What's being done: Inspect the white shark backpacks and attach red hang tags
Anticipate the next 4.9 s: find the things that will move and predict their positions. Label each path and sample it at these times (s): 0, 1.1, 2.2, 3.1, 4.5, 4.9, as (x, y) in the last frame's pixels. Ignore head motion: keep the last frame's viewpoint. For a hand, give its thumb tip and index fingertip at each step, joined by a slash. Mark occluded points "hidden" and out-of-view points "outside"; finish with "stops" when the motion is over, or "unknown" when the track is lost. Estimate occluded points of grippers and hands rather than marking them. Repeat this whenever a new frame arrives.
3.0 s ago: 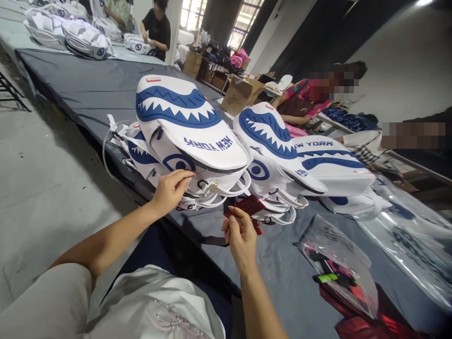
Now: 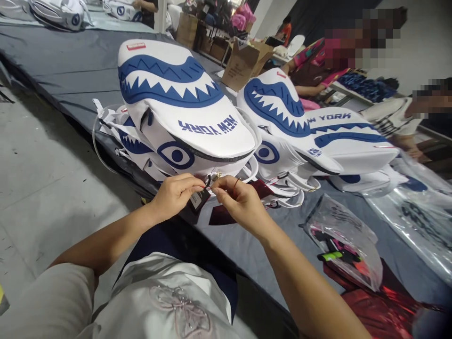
red and black hang tag set: (212, 210) (202, 206) (210, 212) (208, 217) (202, 218) (198, 216)
left hand: (201, 187)/(206, 189) (195, 188)/(196, 191) (198, 193)/(199, 194) (199, 192)/(200, 188) (195, 193)/(195, 193) (195, 191)/(197, 194)
right hand: (214, 188)/(213, 193) (209, 191)/(209, 197) (208, 188)/(205, 191) (205, 190)/(203, 192) (202, 192)/(200, 197) (205, 193)/(202, 198)

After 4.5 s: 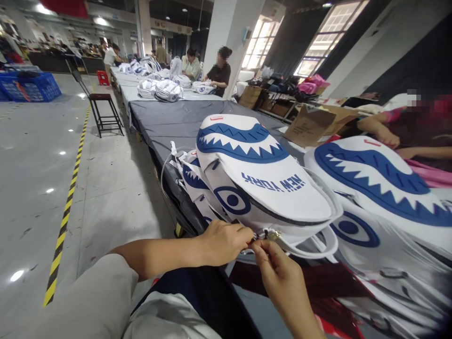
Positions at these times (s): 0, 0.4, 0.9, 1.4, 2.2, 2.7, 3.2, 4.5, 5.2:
red and black hang tag set: (247, 276) (243, 271) (248, 268) (244, 246) (211, 226) (220, 237) (217, 233) (215, 239) (226, 260)
left hand: (244, 242)/(244, 241) (245, 239)/(246, 243) (247, 238)/(253, 237) (233, 272)/(236, 278) (224, 238)/(221, 234) (230, 250)/(234, 251) (233, 267)/(231, 260) (236, 251)/(242, 255) (232, 257)/(230, 260)
right hand: (254, 244)/(250, 248) (258, 245)/(254, 251) (273, 253)/(264, 248) (225, 266)/(220, 266) (237, 252)/(234, 241) (242, 254)/(241, 247) (264, 259)/(263, 260) (241, 257)/(237, 257) (239, 258)/(231, 259)

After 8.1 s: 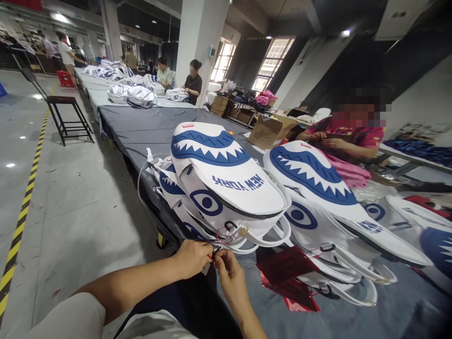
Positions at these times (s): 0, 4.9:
right hand: (218, 256)/(217, 260) outside

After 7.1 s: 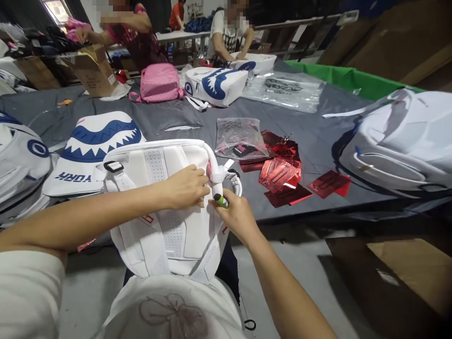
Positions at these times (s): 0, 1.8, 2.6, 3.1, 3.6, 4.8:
green pen-shaped tool: (221, 201) hidden (233, 212) (232, 210) (230, 207) (234, 205)
white shark backpack: (169, 207) (169, 200) (166, 192) (166, 191) (164, 189) (178, 203)
left hand: (205, 202)/(199, 192) (199, 204)/(198, 195) (202, 203)/(199, 202) stops

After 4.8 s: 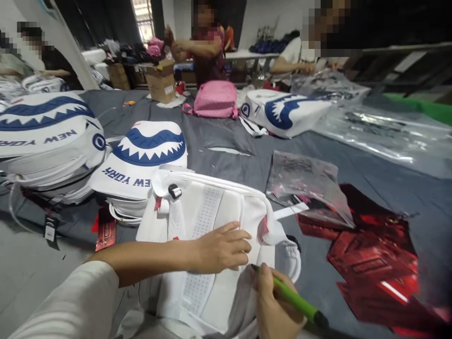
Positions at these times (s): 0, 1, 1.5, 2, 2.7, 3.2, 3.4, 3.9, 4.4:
green pen-shaped tool: (295, 299) (297, 297) hidden (219, 331) (230, 284) (229, 236) (237, 254) (227, 250) (223, 252)
white shark backpack: (208, 250) (201, 270) outside (187, 324) (199, 282) (197, 269) (196, 267) (196, 266) (195, 261)
left hand: (243, 267)/(240, 260) (240, 258)/(238, 249) outside/(233, 312) (193, 245)/(209, 215) (207, 232)/(235, 206) (209, 227)/(228, 197) (210, 226)/(227, 198) (214, 225)/(227, 199) (215, 224)/(227, 199)
right hand: (263, 265)/(260, 274) (269, 271)/(263, 272) outside/(327, 303) (203, 280)/(190, 274) (212, 268)/(209, 245) (215, 235)/(223, 220) (218, 242)/(229, 228) (219, 251)/(209, 240) (214, 248)/(204, 241)

